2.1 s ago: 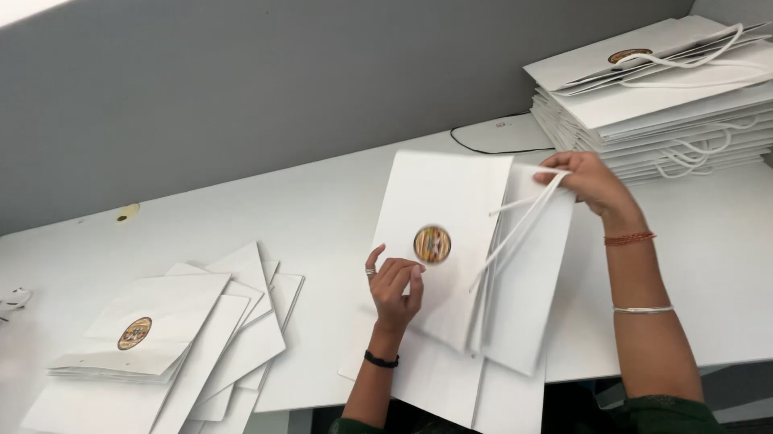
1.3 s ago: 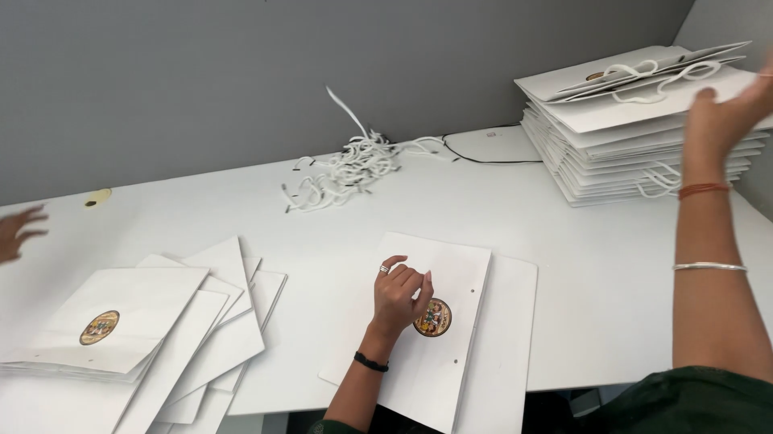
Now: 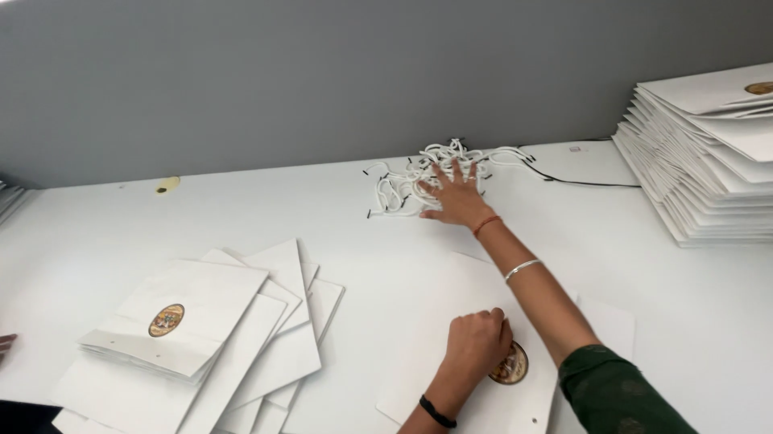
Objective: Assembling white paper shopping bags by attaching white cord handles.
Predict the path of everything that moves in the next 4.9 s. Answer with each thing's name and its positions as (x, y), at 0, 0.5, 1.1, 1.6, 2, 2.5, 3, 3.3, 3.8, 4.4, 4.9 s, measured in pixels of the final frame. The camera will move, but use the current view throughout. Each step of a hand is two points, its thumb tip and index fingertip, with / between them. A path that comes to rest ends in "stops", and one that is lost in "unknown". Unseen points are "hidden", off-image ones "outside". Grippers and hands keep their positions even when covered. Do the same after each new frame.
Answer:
white paper bag with logo: (513, 359) (513, 359) (502, 346) (478, 360) (467, 363) (487, 341) (484, 343) (482, 342) (478, 341) (470, 341) (467, 338)
bunch of white cords: (435, 181) (442, 169) (535, 215) (611, 249) stops
white cord handle: hidden hidden hidden (587, 241) (560, 235) (530, 270) (520, 273) (510, 272) (396, 261) (419, 293) (463, 315)
left hand: (506, 321)/(494, 333) (516, 371)/(495, 357) (577, 361)/(515, 316) (491, 330)/(486, 320) (472, 328)/(475, 304) (486, 302)/(489, 283) (500, 292)/(496, 277) (489, 279)/(489, 279) (269, 228)/(272, 230) (376, 260)/(385, 239) (486, 346)/(486, 343)
right hand: (420, 216)/(419, 183) (415, 201)/(414, 193) (545, 249)/(553, 235) (564, 256)/(560, 247) (539, 247)/(540, 246) (513, 288)/(505, 282) (507, 283)/(505, 276) (509, 285)/(499, 269) (515, 287)/(497, 269) (506, 310)/(492, 269) (498, 300)/(514, 273)

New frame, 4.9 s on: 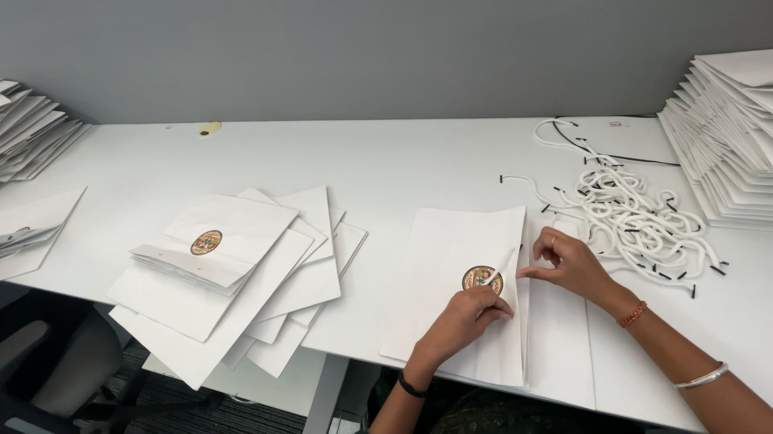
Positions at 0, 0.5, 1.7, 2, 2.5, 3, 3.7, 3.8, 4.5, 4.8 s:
white cord handle: (486, 282) (488, 283) (458, 284) (466, 290) stops
white cord handle: hidden hidden hidden hidden (625, 205) (638, 213) (568, 261) (563, 265) (564, 273) (561, 274)
left hand: (505, 316)/(506, 314) (503, 322)/(507, 308) (458, 284)/(465, 273) (462, 288)/(470, 280) (538, 318)/(487, 296) (505, 294)/(489, 310) (463, 290)/(467, 284) (466, 297)/(470, 295) (476, 304)/(482, 293) (474, 303)/(481, 292)
right hand: (522, 277)/(541, 252) (523, 300)/(514, 299) (528, 313)/(559, 309) (550, 256)/(559, 271) (618, 193)/(622, 189) (650, 181)/(652, 163) (510, 277)/(497, 273) (501, 294)/(489, 285) (494, 305)/(498, 302) (490, 304)/(496, 302)

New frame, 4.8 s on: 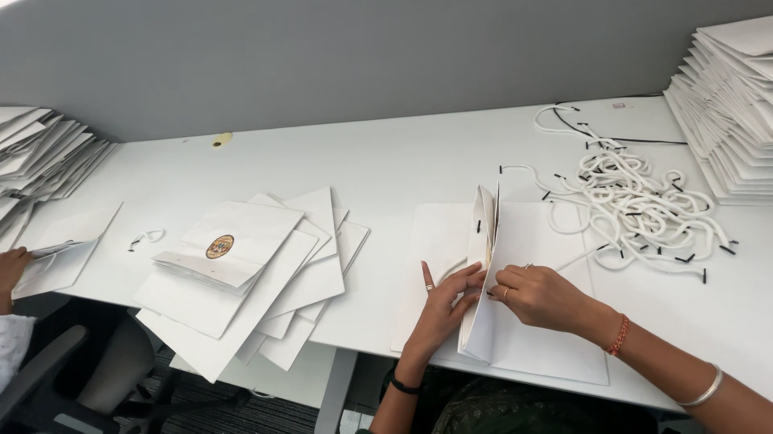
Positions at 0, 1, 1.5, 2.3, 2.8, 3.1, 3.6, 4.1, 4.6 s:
white cord handle: (568, 263) (588, 225) (623, 227) (592, 278) (596, 290) (593, 292) (595, 305) (590, 302) (588, 274)
left hand: (480, 297)/(487, 286) (507, 228)/(495, 262) (505, 228)/(502, 247) (538, 263)/(520, 244) (514, 242)/(525, 242) (514, 236)/(504, 231) (523, 234)/(525, 235) (521, 239)/(523, 248) (522, 239)/(516, 216)
right hand: (497, 298)/(503, 296) (629, 182)/(617, 174) (717, 156)/(711, 155) (568, 222)/(566, 220) (558, 244)/(556, 241) (550, 243)/(548, 240) (539, 246)/(536, 243) (541, 248)/(537, 237) (550, 226)/(549, 210)

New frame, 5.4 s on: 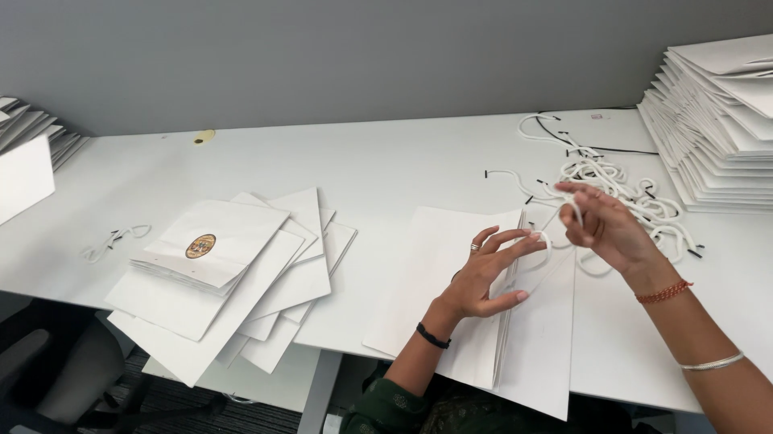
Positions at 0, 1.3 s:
white paper bag with logo: (476, 304) (445, 320)
white cord handle: (543, 241) (464, 270)
white cord handle: (568, 211) (498, 328)
left hand: (525, 297)/(538, 237) (454, 418)/(414, 422)
right hand: (584, 191)/(556, 187) (480, 271)/(486, 272)

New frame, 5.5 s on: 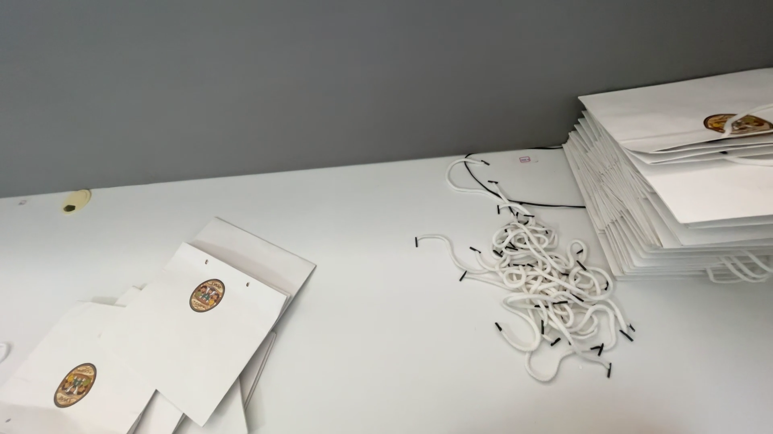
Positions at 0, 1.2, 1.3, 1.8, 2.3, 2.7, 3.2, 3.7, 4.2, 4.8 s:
white paper bag with logo: (211, 316) (211, 316) (211, 316) (211, 316) (278, 224) (329, 215) (347, 234) (438, 262) (494, 297) (472, 312)
small batch of flat white paper bags: hidden hidden hidden hidden (250, 298) (277, 311) (231, 313) (281, 357) (295, 400) (259, 429)
loose pile of flat white paper bags: (97, 386) (97, 386) (97, 386) (97, 386) (135, 343) (180, 328) (157, 337) (201, 318) (201, 324) (175, 331)

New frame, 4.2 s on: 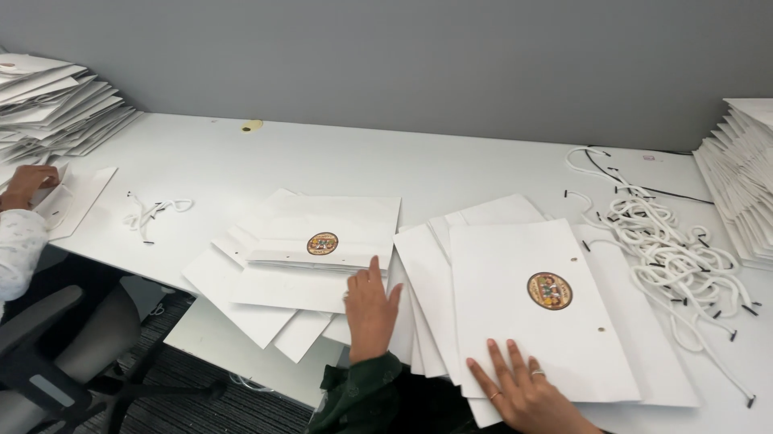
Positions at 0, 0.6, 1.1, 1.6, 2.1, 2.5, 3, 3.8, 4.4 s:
white paper bag with logo: (558, 311) (534, 322) (519, 316) (498, 322) (502, 324) stops
small batch of flat white paper bags: (444, 289) (473, 258) stops
white cord handle: hidden (622, 281) (622, 282) (604, 314) (579, 317) (580, 315) (580, 311) (581, 331) (561, 336)
left hand: (402, 288)/(376, 263) (430, 307)/(402, 281) (598, 424)/(565, 381) (520, 349)/(512, 345) (512, 346)/(513, 347) (511, 344)/(511, 349) (508, 340)/(508, 348) (518, 356)/(514, 353) (460, 313)/(457, 312)
right hand: (499, 381)/(472, 357) (610, 275)/(602, 263) (601, 265)/(600, 261) (558, 333)/(553, 323) (530, 354)/(524, 341) (525, 353)/(522, 345) (522, 348)/(522, 343) (534, 356)/(536, 352) (584, 343)/(577, 330)

